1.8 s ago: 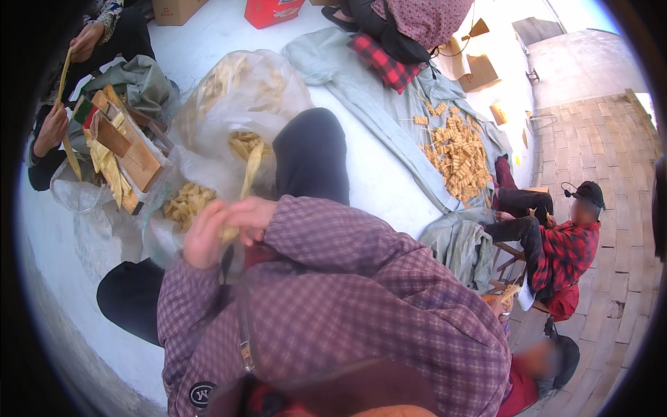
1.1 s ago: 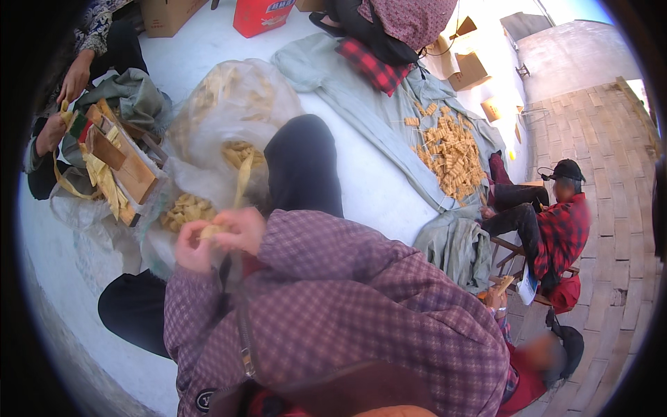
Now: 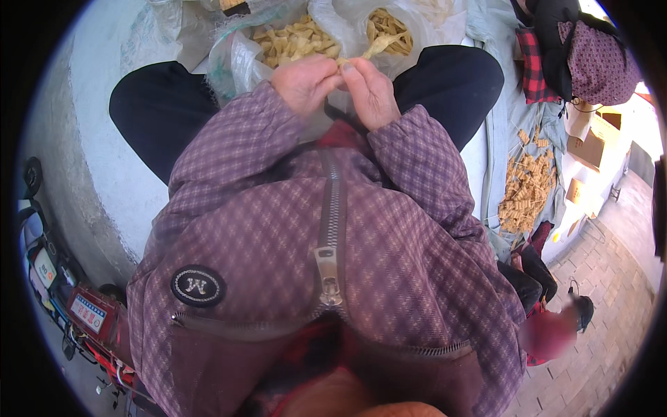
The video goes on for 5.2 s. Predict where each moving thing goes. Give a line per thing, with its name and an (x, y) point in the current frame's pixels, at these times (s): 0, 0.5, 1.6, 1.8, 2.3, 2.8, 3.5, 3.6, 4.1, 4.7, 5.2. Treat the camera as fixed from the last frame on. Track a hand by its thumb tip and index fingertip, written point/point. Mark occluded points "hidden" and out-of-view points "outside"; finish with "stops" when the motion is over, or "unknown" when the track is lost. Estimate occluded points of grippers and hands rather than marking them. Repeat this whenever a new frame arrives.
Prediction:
long pale yellow tofu skin strip: (363, 56) (343, 71) (340, 106) (338, 129) (350, 128) outside (342, 15) (347, 24) (362, 74) (345, 88) (336, 69)
left hand: (340, 79)/(330, 77) (338, 68)/(330, 86) (350, 122)/(350, 112) (343, 117)/(337, 118) (336, 115)/(331, 112) outside (320, 42)/(325, 57) (330, 37)/(350, 58) (366, 75)/(373, 78) (333, 82)/(360, 63) (332, 72)/(337, 62)
right hand: (347, 69)/(341, 68) (345, 79)/(338, 75) (349, 130)/(345, 138) (353, 140)/(346, 142) (369, 138)/(362, 133) outside (346, 21)/(328, 21) (351, 32)/(333, 33) (371, 85)/(351, 77) (356, 78)/(341, 87) (340, 80)/(341, 69)

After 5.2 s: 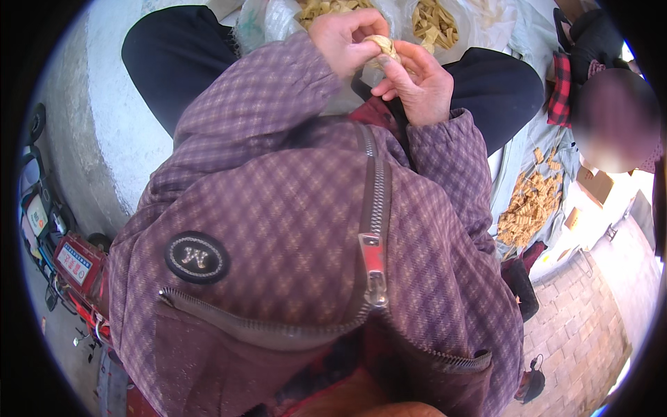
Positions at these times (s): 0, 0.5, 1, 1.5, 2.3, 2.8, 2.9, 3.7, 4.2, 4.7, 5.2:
long pale yellow tofu skin strip: (382, 47) (388, 50) (392, 47) (381, 76) (379, 91) outside outside (414, 56) (399, 53) (385, 67) (377, 56)
left hand: (377, 49)/(385, 40) (372, 45)/(382, 37) (384, 58)/(373, 53) (343, 27)/(334, 56) (366, 68)/(363, 63) outside outside (400, 49)/(415, 59) (375, 77)/(381, 83) (368, 57)/(395, 48) (364, 52)/(383, 41)
right hand: (386, 59)/(386, 48) (398, 59)/(390, 46) (395, 51)/(381, 48) (402, 105)/(395, 101) (397, 113)/(392, 105) outside outside (415, 76)/(396, 67) (401, 63)/(395, 59) (395, 64)/(383, 70) (382, 62)/(381, 56)

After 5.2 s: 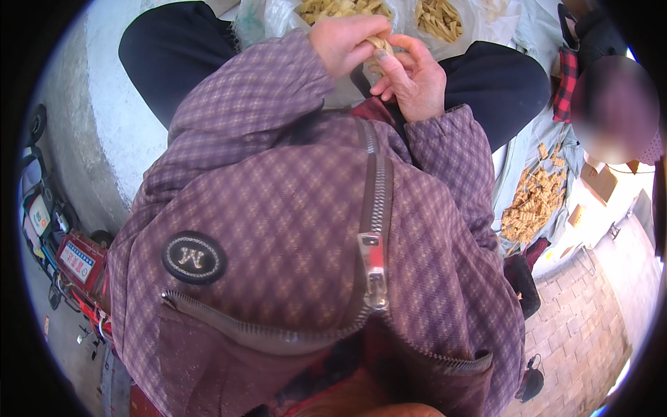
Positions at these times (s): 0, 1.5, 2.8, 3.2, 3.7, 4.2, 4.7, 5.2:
long pale yellow tofu skin strip: (379, 49) (380, 48) (373, 70) (373, 52) (406, 1) (404, 42) (387, 54) (390, 59)
left hand: (366, 45)/(385, 34) (351, 13)/(333, 36) (380, 61)/(372, 56) (370, 32)/(363, 29) outside outside (407, 58)/(408, 74) (393, 51)/(393, 66)
right hand: (384, 55)/(383, 48) (391, 76)/(387, 66) (390, 99)/(383, 102) (396, 76)/(385, 77) (423, 12)/(407, 24) (452, 108)/(443, 120) (410, 92)/(394, 97) (398, 86)/(401, 65)

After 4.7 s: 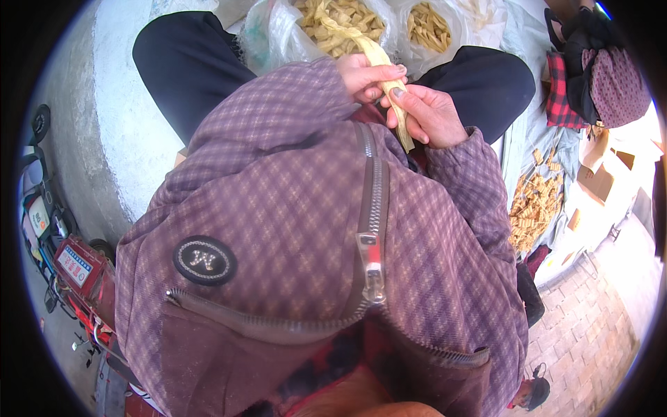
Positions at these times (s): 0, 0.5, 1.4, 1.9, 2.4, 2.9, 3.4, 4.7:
long pale yellow tofu skin strip: (378, 60) (382, 65) (370, 78) (368, 54) (381, 53) (377, 54) (372, 57) (373, 73)
left hand: (397, 64)/(399, 79) (384, 58)/(384, 72) (358, 68)/(385, 59) (366, 56)/(369, 48) (376, 54)/(378, 46) (366, 61)/(374, 46) (356, 60)/(358, 51) (372, 64)/(376, 68)
right hand: (402, 94)/(387, 100) (389, 86)/(391, 67) (383, 70)/(364, 76) (371, 62)/(373, 54) (383, 60)/(382, 51) (389, 63)/(382, 53) (382, 69)/(372, 59) (386, 99)/(378, 95)

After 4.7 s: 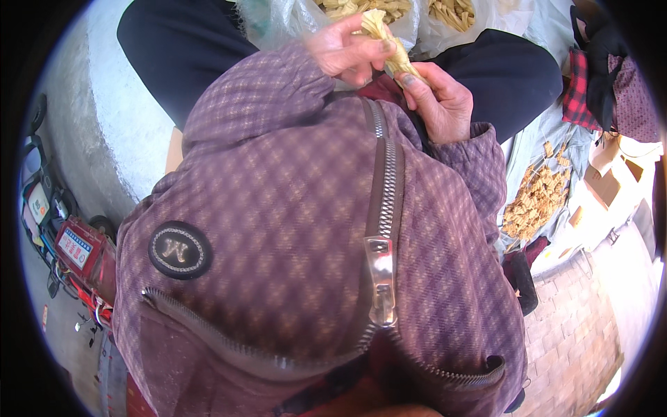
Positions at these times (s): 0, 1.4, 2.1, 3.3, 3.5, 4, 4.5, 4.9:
long pale yellow tofu skin strip: (390, 50) (423, 68) (414, 34) (413, 34) (405, 35) (388, 25) (389, 33) (395, 72)
left hand: (390, 40)/(394, 44) (421, 38)/(422, 47) (390, 41)/(407, 37) (389, 25)/(411, 11) (386, 22)/(402, 14) (391, 47)/(393, 19) (356, 4)/(362, 1) (348, 30)/(355, 26)
right hand: (402, 80)/(393, 74) (433, 68)/(431, 54) (412, 23)/(421, 24) (423, 36)/(412, 28) (413, 40)/(400, 29) (400, 35)/(390, 26) (403, 67)/(407, 49) (424, 116)/(420, 105)

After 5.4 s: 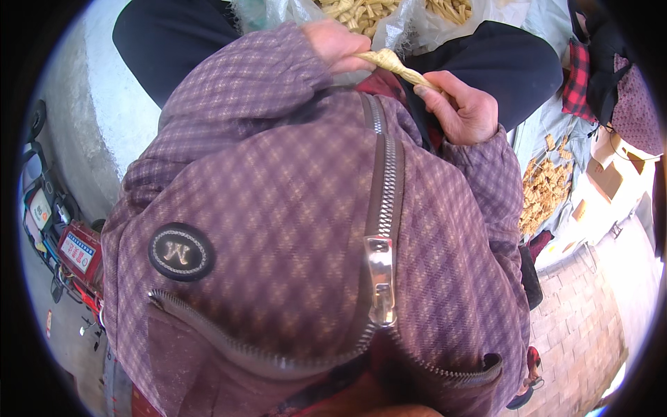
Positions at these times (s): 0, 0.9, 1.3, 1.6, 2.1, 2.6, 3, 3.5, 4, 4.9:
long pale yellow tofu skin strip: (389, 62) (398, 66) outside hidden outside hidden hidden outside hidden hidden
left hand: (361, 70)/(360, 55) (381, 80)/(387, 63) (368, 6)/outside unknown
right hand: (424, 93)/(421, 81) (424, 83)/(421, 77) (435, 9)/outside unknown

